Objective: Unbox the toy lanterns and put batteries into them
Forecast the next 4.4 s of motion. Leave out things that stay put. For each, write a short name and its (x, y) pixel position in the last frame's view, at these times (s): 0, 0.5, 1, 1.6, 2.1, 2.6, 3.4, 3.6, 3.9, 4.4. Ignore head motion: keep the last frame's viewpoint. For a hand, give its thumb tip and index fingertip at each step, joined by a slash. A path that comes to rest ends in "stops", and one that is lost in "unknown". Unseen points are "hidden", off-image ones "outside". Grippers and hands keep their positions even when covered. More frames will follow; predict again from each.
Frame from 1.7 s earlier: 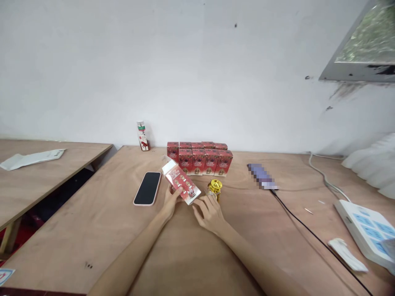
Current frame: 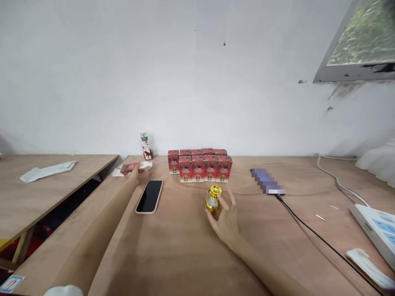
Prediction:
gold toy lantern: (214, 200) (208, 199) (202, 203) (196, 200) (196, 201) (198, 204) (194, 204) (187, 203) (185, 202) (195, 194)
thin wire lantern handle: hidden hidden hidden hidden (208, 204) (206, 207) (219, 199) (225, 194) (224, 191) hidden
right hand: (209, 208)/(216, 194) (207, 208)/(214, 193) (215, 202)/(217, 197) (216, 202)/(211, 204) (213, 203)/(211, 208) (209, 208)/(209, 212) (219, 196)/(218, 201) (232, 191)/(230, 193) (228, 191)/(228, 195) (205, 199)/(202, 199)

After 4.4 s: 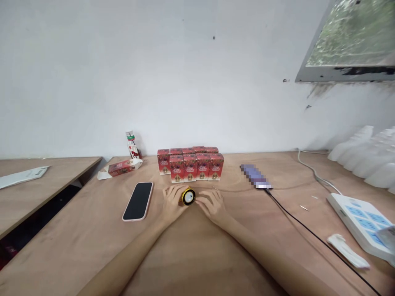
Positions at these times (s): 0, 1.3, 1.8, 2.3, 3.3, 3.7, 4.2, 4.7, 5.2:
small white battery cover: hidden hidden hidden hidden hidden (203, 201) (216, 197) stops
right hand: (198, 201)/(195, 201) (210, 192)/(210, 195) (208, 191)/(203, 190) (204, 191)/(204, 192) (197, 199)/(196, 202) (208, 199)/(207, 204) (217, 197)/(215, 197) (195, 198)/(194, 200) (195, 198)/(196, 201)

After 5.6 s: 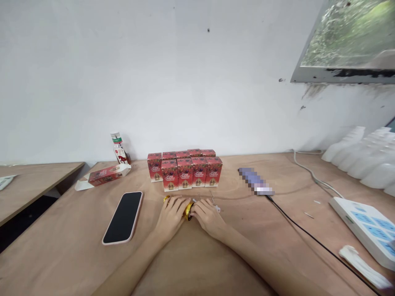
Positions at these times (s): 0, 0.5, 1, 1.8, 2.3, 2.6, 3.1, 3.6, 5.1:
gold toy lantern: (185, 208) (185, 208) (184, 207) (163, 192) (157, 187) (155, 185) (153, 198) stops
red cardboard lantern box: (170, 176) (170, 176) (170, 176) (170, 176) (170, 176) (170, 176) (169, 175) (167, 176) (195, 211)
left hand: (184, 211)/(190, 200) (181, 212)/(188, 198) (181, 211)/(188, 198) (169, 203)/(179, 196) (165, 197)/(173, 193) (162, 194)/(171, 189) (172, 172)/(176, 160) (165, 167)/(172, 168) (160, 215)/(165, 210)
right hand: (192, 212)/(192, 215) (192, 212)/(192, 215) (204, 212)/(201, 216) (192, 220)/(200, 213) (185, 218)/(190, 214) (182, 219)/(188, 212) (183, 223)/(190, 221) (200, 217)/(196, 216) (214, 203)/(206, 196)

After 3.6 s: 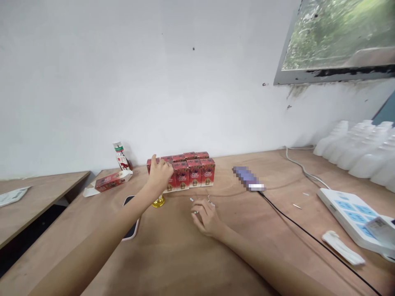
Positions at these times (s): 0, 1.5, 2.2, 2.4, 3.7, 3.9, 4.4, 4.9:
red cardboard lantern box: (165, 178) (191, 208) (195, 210) (190, 211) (206, 197) (203, 186) (184, 163) (168, 186)
left hand: (163, 170)/(170, 171) (161, 214)/(165, 209) (166, 225)/(175, 223) (172, 225)/(177, 223) (163, 201)/(157, 198) (169, 202)/(166, 198) (165, 194)/(156, 178) (161, 198)/(169, 174)
right hand: (195, 213)/(191, 212) (208, 200)/(201, 195) (210, 200)/(203, 193) (208, 203)/(206, 191) (222, 196)/(216, 192) (222, 183)/(223, 175) (188, 173)/(197, 152) (176, 199)/(183, 193)

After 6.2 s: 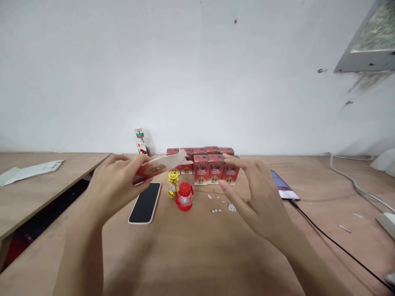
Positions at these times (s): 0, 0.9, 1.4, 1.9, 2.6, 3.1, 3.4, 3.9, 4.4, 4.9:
red cardboard lantern box: (151, 169) (179, 196) (186, 178) (150, 180) (129, 181) (126, 173) stops
red toy lantern: (185, 196) (185, 196) (185, 196) (185, 196) (185, 196) (182, 197) (193, 204) (199, 204) (189, 207) (196, 210)
thin wire lantern handle: hidden hidden hidden hidden hidden hidden (200, 207) (210, 206) (216, 203) (214, 203)
left hand: (151, 173)/(149, 165) (163, 207)/(179, 173) (184, 194)/(181, 158) unknown
right hand: (223, 181)/(222, 161) (217, 202)/(203, 195) (211, 189)/(214, 194) (210, 195)/(201, 196) (186, 207)/(179, 187) (190, 206)/(180, 190) (194, 212)/(203, 194) (205, 213)/(212, 199) (222, 201)/(220, 206) (218, 199)/(217, 208)

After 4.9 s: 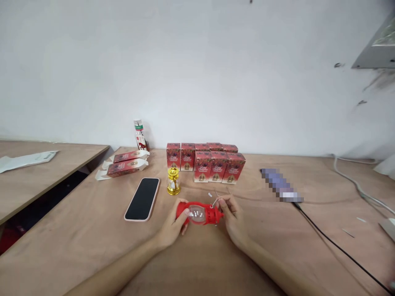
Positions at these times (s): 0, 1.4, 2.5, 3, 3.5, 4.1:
red toy lantern: (199, 214) (193, 207) (192, 213) (202, 204) (201, 201) (201, 201)
thin wire lantern handle: (217, 203) (226, 190) (230, 189) (230, 189) (230, 189) hidden
left hand: (188, 206)/(188, 208) (184, 201)/(181, 204) (191, 213)/(195, 203) (199, 206)/(204, 195) (200, 205)/(203, 199) (200, 204)/(201, 197)
right hand: (220, 199)/(218, 208) (229, 193)/(227, 198) (233, 209)/(227, 204) (217, 211)/(213, 209) (213, 202)/(208, 205) (215, 191)/(212, 194)

